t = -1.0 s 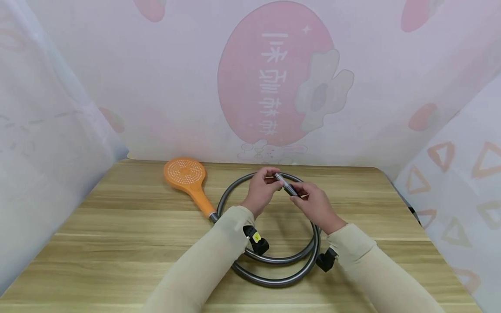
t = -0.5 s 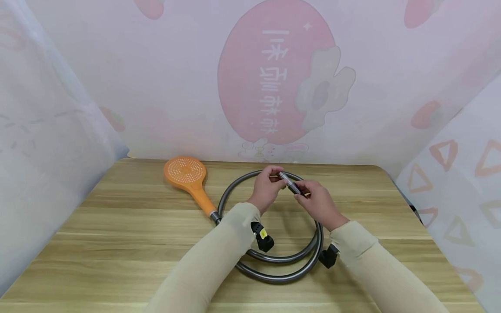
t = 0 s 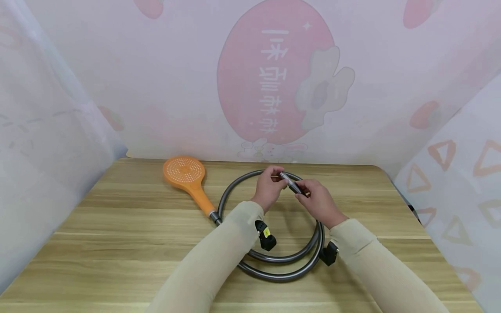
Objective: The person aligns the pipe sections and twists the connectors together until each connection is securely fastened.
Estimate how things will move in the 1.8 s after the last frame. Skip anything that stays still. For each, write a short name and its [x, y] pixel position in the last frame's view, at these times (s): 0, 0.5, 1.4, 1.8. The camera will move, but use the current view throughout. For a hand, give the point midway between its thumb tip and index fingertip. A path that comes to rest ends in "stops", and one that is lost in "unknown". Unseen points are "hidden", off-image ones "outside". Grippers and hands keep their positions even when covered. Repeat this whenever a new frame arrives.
left hand: [277, 175] [280, 177] [283, 180] [285, 183]
right hand: [285, 190] [288, 192] [292, 194] [294, 197]

